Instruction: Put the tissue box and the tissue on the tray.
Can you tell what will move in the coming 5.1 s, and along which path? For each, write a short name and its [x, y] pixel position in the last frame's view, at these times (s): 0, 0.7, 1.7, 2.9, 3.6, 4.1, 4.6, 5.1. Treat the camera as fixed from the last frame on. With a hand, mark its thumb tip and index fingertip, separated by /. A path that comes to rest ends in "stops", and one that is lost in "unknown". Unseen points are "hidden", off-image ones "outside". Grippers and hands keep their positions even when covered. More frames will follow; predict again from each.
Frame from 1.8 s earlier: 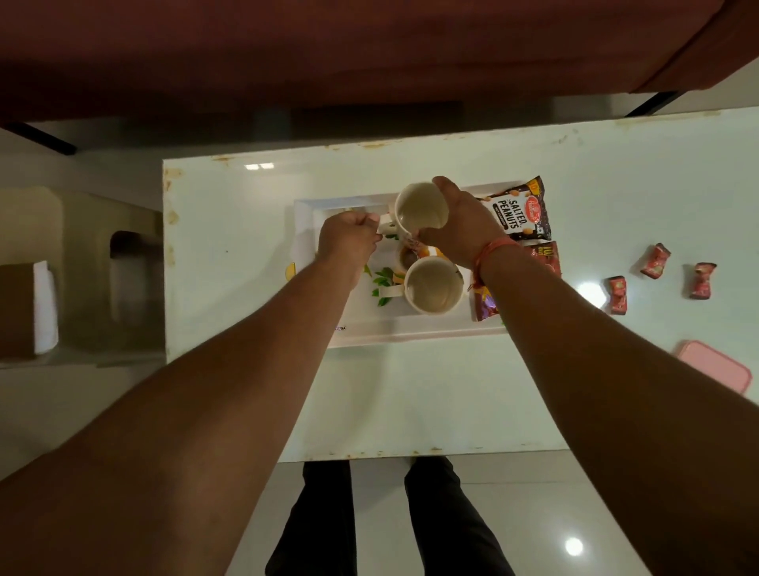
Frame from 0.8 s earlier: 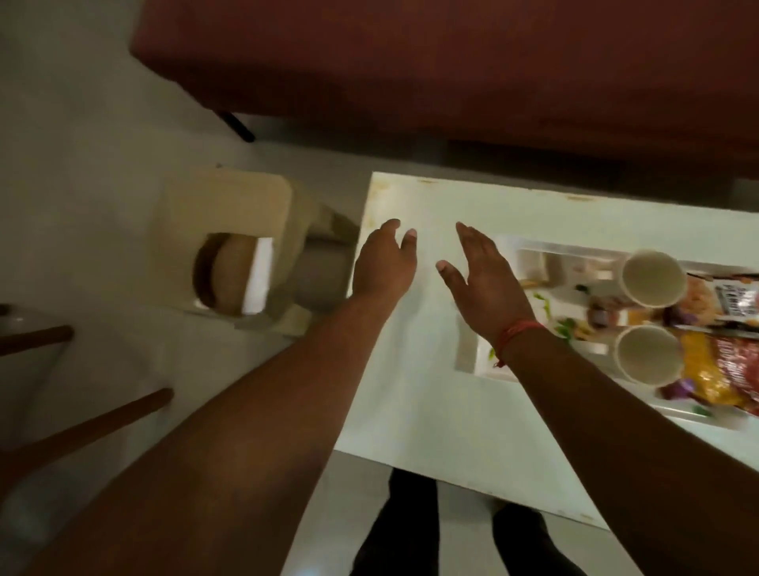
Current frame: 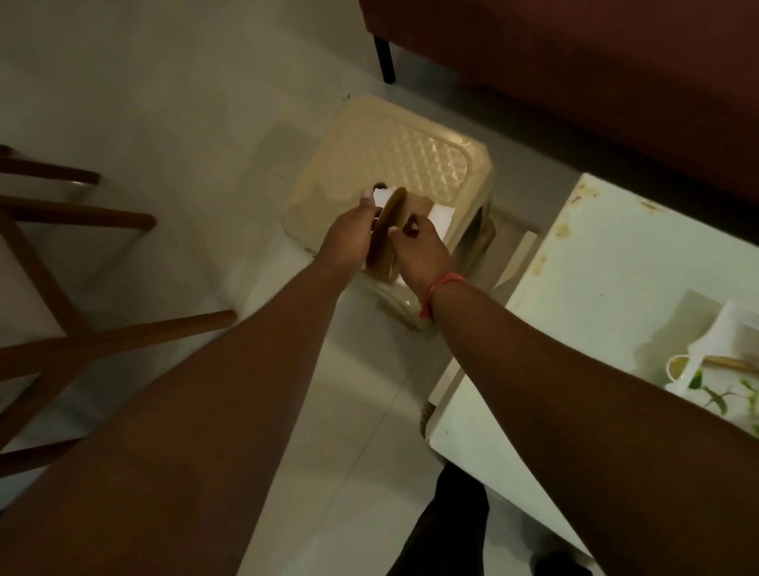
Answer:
wooden tissue holder: [395, 232] [589, 288] [730, 388] [740, 399] stops
white paper tissues: [434, 221] [434, 221] [434, 221] [401, 235] [451, 309] [642, 424] outside outside
left hand: [370, 189]/[391, 214] [631, 271]/[648, 295] outside [366, 266]/[358, 247] [429, 314]/[428, 320] [589, 403]/[590, 396] [757, 475]/outside [748, 464]/[737, 466]
right hand: [393, 229]/[403, 219] [602, 324]/[623, 290] outside [427, 254]/[444, 255] [478, 345]/[471, 336] [670, 438]/[664, 431] outside [755, 534]/outside

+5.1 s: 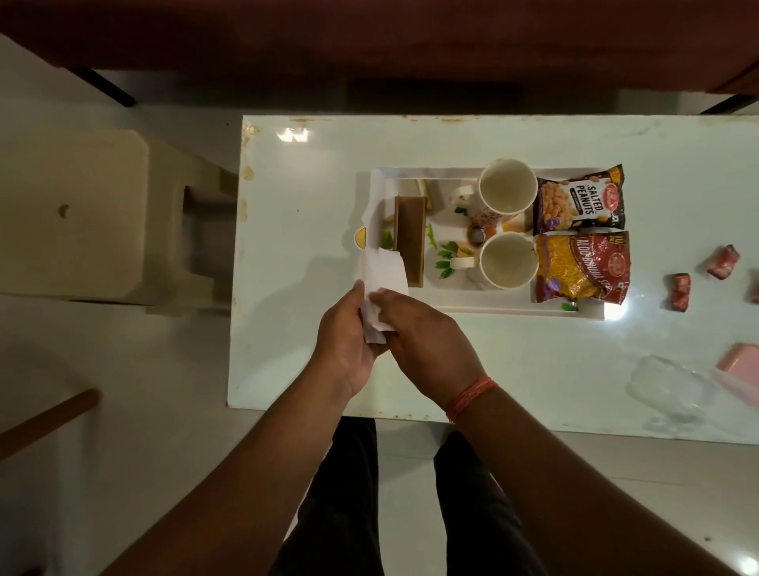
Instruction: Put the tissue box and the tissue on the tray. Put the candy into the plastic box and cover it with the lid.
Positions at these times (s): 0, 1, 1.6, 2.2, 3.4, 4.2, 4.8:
white paper tissues: [383, 285] [397, 247] [410, 249] [410, 244] [420, 235] stops
red wrapped candy: [680, 292] [680, 292] [680, 292] [680, 292] [680, 292] [709, 305] [744, 341]
red wrapped candy: [755, 289] [755, 289] [755, 289] [755, 289] [755, 289] outside outside
left hand: [361, 286]/[380, 290] [395, 213]/[386, 212] [423, 198]/[424, 184] [409, 194]/[414, 185] [406, 284]/[393, 242] [681, 304]/[712, 283] [749, 346]/[730, 336]
right hand: [386, 333]/[375, 301] [411, 285]/[402, 284] [410, 287]/[404, 285] [412, 284]/[408, 277] [466, 323]/[474, 306] [745, 304]/[753, 273] outside

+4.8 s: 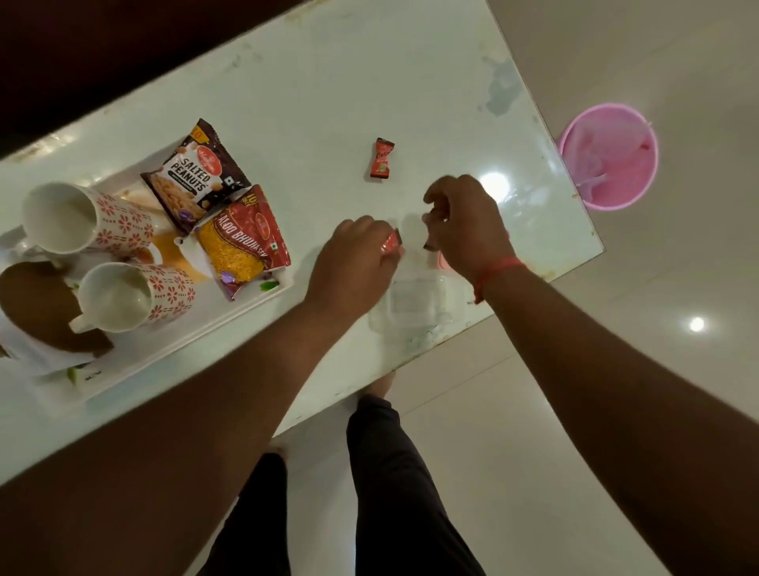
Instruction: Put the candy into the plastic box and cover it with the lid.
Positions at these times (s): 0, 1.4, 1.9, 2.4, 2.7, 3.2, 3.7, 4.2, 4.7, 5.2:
red wrapped candy: [391, 242] [405, 292] hidden hidden hidden hidden hidden hidden hidden hidden
red wrapped candy: [381, 158] [418, 298] hidden hidden hidden hidden hidden hidden hidden hidden
clear plastic box: [409, 303] [409, 303] [400, 275] [349, 177] [344, 179] [325, 178] [325, 178] hidden hidden hidden
pink plastic lid: [446, 258] [446, 258] [446, 258] [446, 258] [446, 258] [464, 248] [368, 255] [339, 174] stops
left hand: [399, 245]/[389, 240] [380, 262]/[377, 252] [362, 266]/[361, 246] [316, 157]/[321, 127] [312, 154]/[323, 127] [321, 221]/[342, 187] [344, 246]/[351, 232] [302, 154]/[298, 158] stops
right hand: [437, 209]/[432, 200] [420, 296]/[407, 279] [415, 293]/[430, 270] [370, 223]/[377, 208] [364, 227]/[370, 213] [437, 279]/[462, 224] [373, 220]/[343, 234] [364, 132]/[362, 135] [360, 137]/[350, 142] [356, 145]/[352, 140]

